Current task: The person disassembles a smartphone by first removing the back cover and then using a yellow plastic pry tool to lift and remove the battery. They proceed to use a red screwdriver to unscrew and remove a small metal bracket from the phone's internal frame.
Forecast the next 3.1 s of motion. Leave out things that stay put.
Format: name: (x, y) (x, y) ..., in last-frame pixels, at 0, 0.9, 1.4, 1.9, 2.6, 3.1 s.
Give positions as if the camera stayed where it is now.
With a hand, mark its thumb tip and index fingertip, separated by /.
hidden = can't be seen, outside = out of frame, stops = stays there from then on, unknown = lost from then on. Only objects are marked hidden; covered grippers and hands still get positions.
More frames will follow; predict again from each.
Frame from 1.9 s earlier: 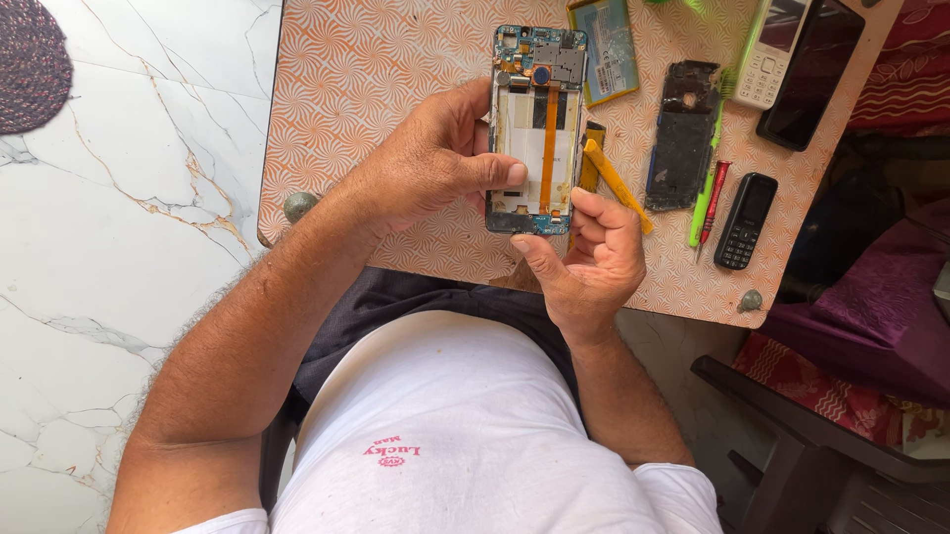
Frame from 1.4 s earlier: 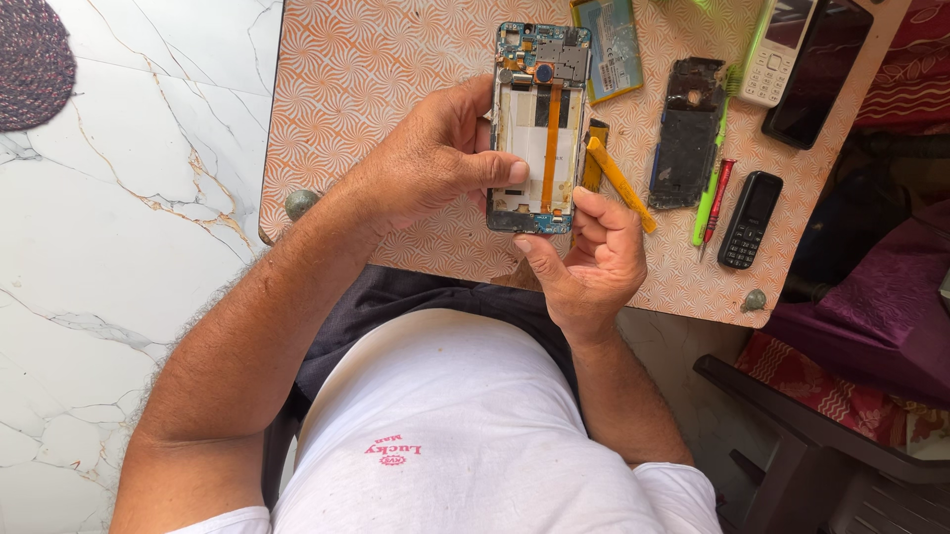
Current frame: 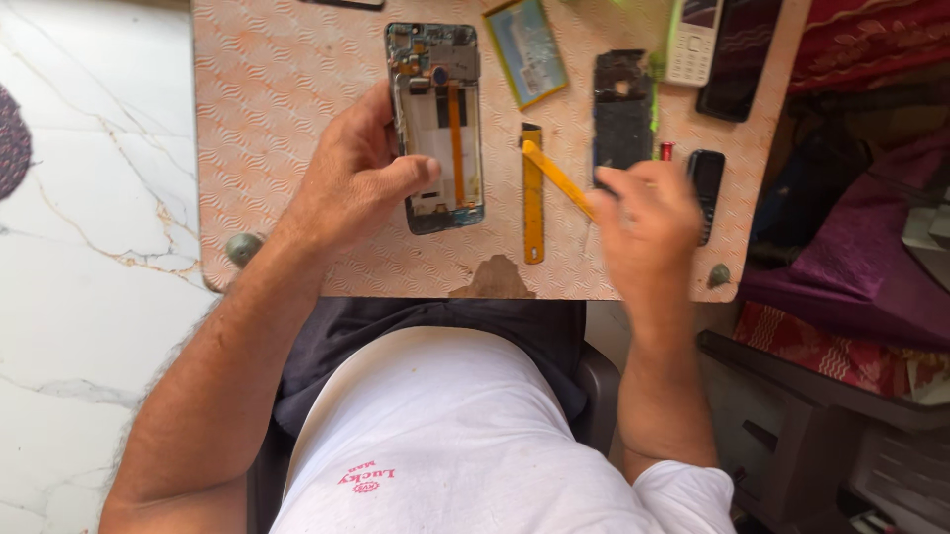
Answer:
opened smartphone with orange ribbon cable: (436, 128) (448, 130) (436, 116) (449, 120) (459, 138) (467, 168)
red screwdriver: (667, 154) (696, 162) (543, 174) (615, 76) (619, 226) (562, 309)
yellow utility knife: (558, 178) (573, 151) stops
flat yellow ruler-like strip: (533, 196) (533, 196) (533, 196) (619, 111) (587, 190) (587, 190)
small black bracket: (429, 224) (431, 218) (424, 204) (442, 200) (443, 221) (456, 240)
left hand: (431, 167)/(442, 93) (447, 172)/(448, 85) (444, 153)/(438, 78) (453, 134)/(423, 32) (450, 171)/(440, 78) (461, 200)/(469, 163)
right hand: (595, 196)/(607, 175) (673, 174)/(681, 159) (509, 186)/(515, 158) (559, 161)/(552, 132) (558, 221)/(561, 191) (547, 245)/(545, 229)

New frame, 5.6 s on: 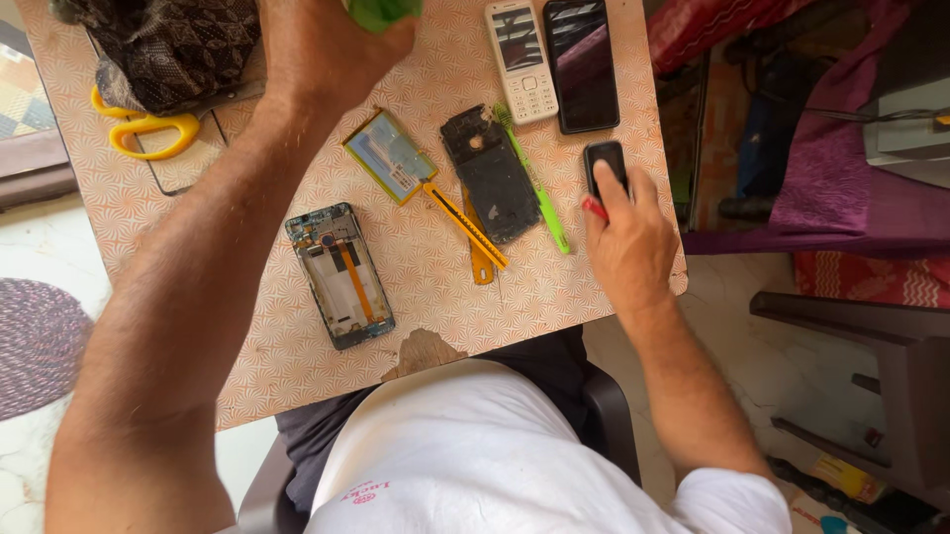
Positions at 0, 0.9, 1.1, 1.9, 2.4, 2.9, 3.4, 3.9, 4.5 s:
opened smartphone with orange ribbon cable: (340, 276) (340, 276) (340, 276) (340, 276) (360, 289) (359, 276) (370, 275) (369, 271) (376, 251)
red screwdriver: (597, 211) (629, 228) (623, 172) (495, 246) (427, 165) (490, 266) (475, 289) (446, 291) (434, 292)
yellow utility knife: (465, 225) (498, 258) (501, 246) (490, 175) (500, 194) (511, 215) (524, 239) stops
flat yellow ruler-like strip: (479, 252) (479, 252) (500, 269) (485, 237) (463, 226) stops
blue battery with yellow edges: (390, 156) (390, 156) (396, 147) (428, 123) (406, 130) (476, 245) (471, 256) (427, 271) (427, 271)
worn black phone back cover: (490, 174) (513, 196) (517, 182) (505, 166) stops
green toothbrush: (531, 179) (531, 179) (550, 184) (549, 193) stops
black keypad phone: (607, 178) (627, 194) (620, 140) (595, 178) stops
small black bracket: (350, 338) (350, 338) (350, 338) (350, 338) (370, 352) (368, 342) (373, 341) (371, 342) (374, 321)
right hand: (582, 209)/(598, 168) (606, 236)/(631, 161) (598, 190)/(622, 126) (487, 243)/(491, 203) (419, 167)/(430, 131) (468, 268)/(490, 198) (451, 283)/(456, 251) (425, 307)/(433, 285) (430, 305)/(459, 259)

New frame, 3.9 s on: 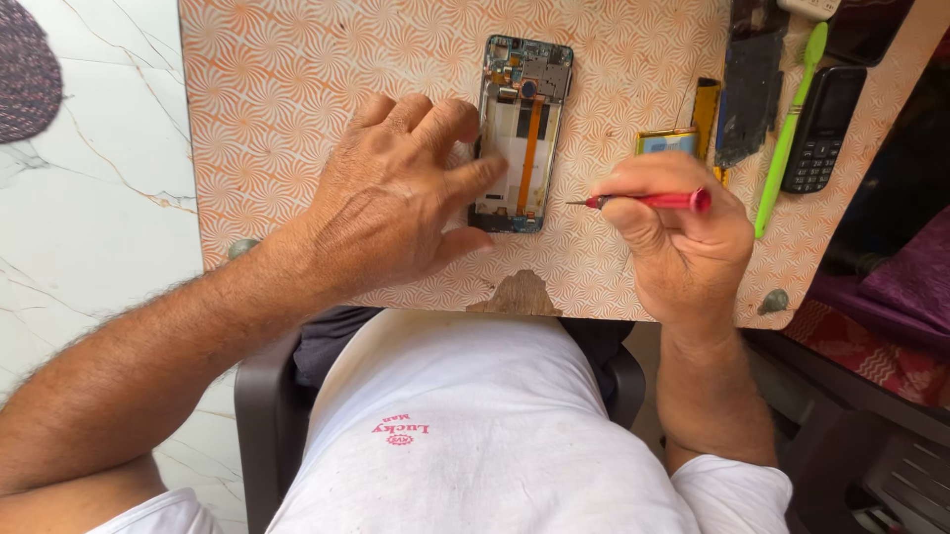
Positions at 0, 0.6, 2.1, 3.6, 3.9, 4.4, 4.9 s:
opened smartphone with orange ribbon cable: (521, 133) (541, 112) stops
red screwdriver: (646, 200) (631, 196) (559, 235) (561, 215) stops
small black bracket: (488, 221) (501, 198) stops
left hand: (485, 236)/(496, 161) (469, 183)/(485, 146) (478, 222)/(506, 173) (474, 184)/(509, 170) stops
right hand: (614, 209)/(622, 185) (611, 209)/(702, 169) (550, 272)/(588, 239) (575, 243)/(587, 226) (569, 251)/(587, 232) (576, 239)/(585, 228) (573, 243)/(583, 229)

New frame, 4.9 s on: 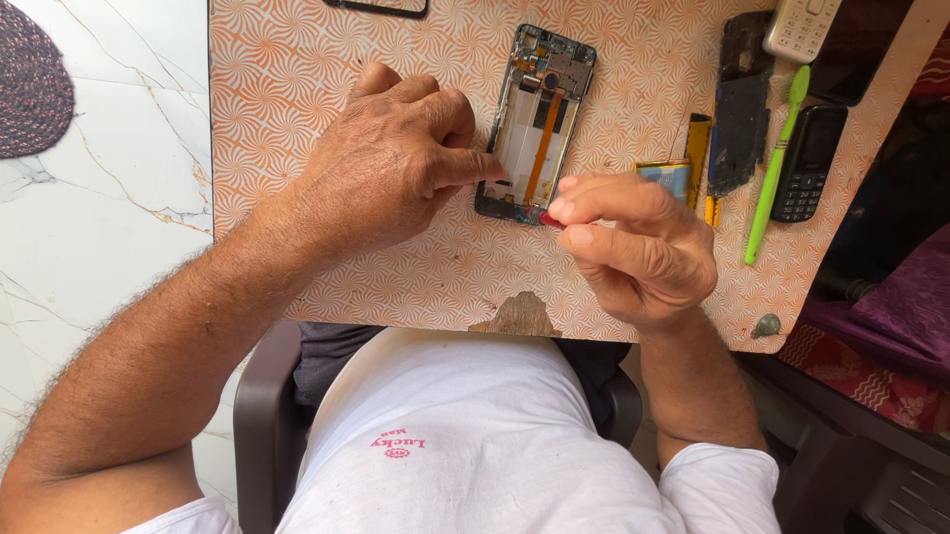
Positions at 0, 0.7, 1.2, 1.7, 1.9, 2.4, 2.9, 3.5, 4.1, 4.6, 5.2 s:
red screwdriver: (551, 220) (548, 215) (555, 216) (566, 209) (580, 204) (572, 222) (563, 221) (561, 225) (528, 234) (545, 223) (550, 220)
right hand: (561, 247)/(572, 234) (559, 243)/(568, 233) (561, 240)/(576, 221) (568, 219)/(592, 193) (589, 218)/(619, 185) (569, 236)/(605, 199) (553, 232)/(583, 203) (550, 229)/(573, 213) (521, 256)/(559, 243) (558, 237)/(596, 225) (563, 231)/(600, 220)

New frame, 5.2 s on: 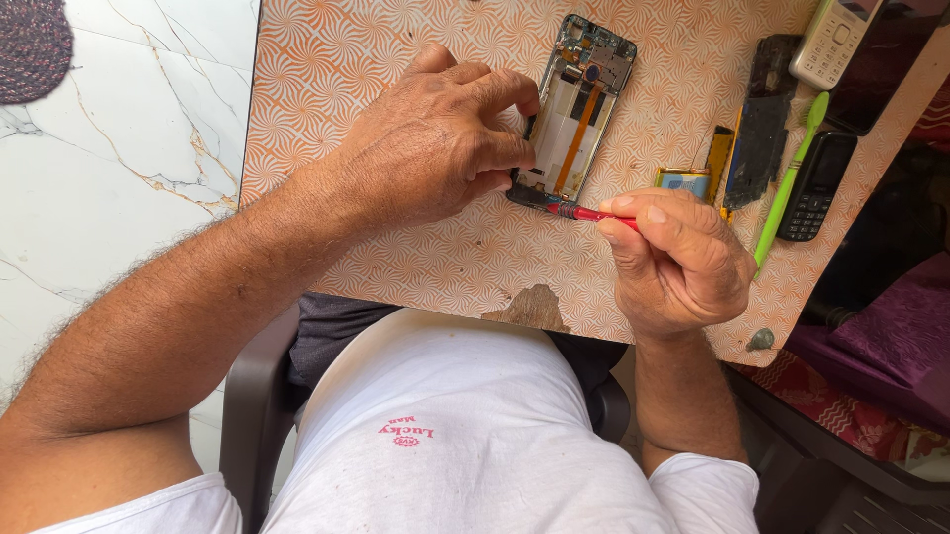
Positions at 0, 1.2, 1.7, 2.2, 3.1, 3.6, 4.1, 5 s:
red screwdriver: (594, 215) (560, 219) (583, 224) (577, 218) (575, 223) (567, 216) (574, 218) (576, 225)
right hand: (605, 227)/(646, 219) (568, 250)/(604, 238) (576, 256)/(603, 244) (584, 250)/(604, 240) (581, 256)/(597, 242) (574, 248)/(590, 239) (580, 240)/(598, 229) (570, 251)/(602, 229)

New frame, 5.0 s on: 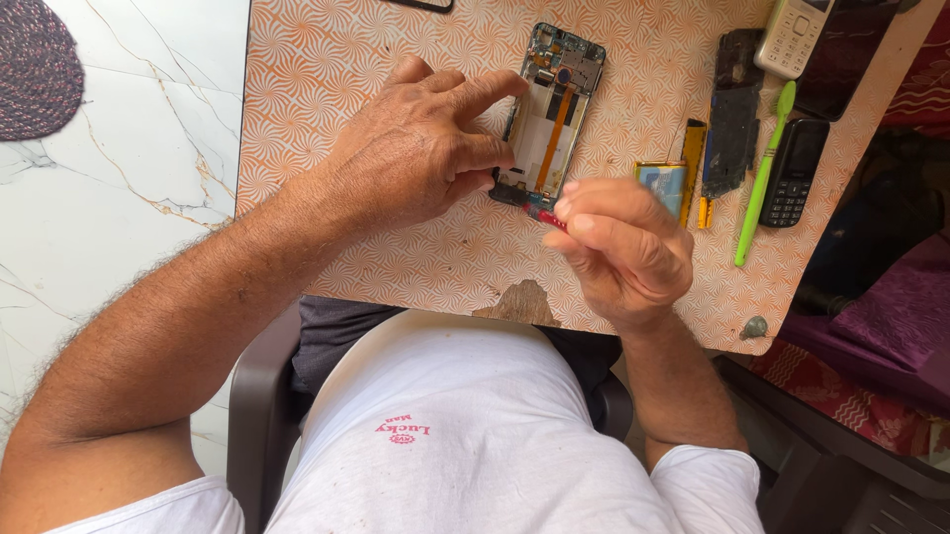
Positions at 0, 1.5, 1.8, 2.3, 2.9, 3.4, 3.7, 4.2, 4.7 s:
opened smartphone with orange ribbon cable: (548, 119) (551, 110) (557, 114) (557, 114) (557, 114) (557, 114) (555, 125) (558, 133) (626, 135)
red screwdriver: (554, 221) (557, 197) (619, 196) (648, 222) (645, 222) (573, 202) (568, 206) (567, 210) (707, 224)
small black bracket: (508, 194) (514, 184) (450, 166) (430, 162) (403, 147) stops
left hand: (484, 193)/(506, 169) (501, 201)/(511, 175) (448, 176)/(454, 157) (418, 173)/(437, 138) (462, 222)/(471, 198) (518, 185)/(485, 93) (530, 154)/(478, 88) (538, 159)/(514, 150) (579, 148)/(583, 146)
right hand: (550, 246)/(577, 223) (559, 209)/(559, 170) (606, 202)/(611, 169) (641, 213)/(661, 174) (593, 219)/(627, 179) (545, 196)/(574, 138) (542, 200)/(569, 148) (554, 200)/(573, 155) (639, 206)/(657, 153)

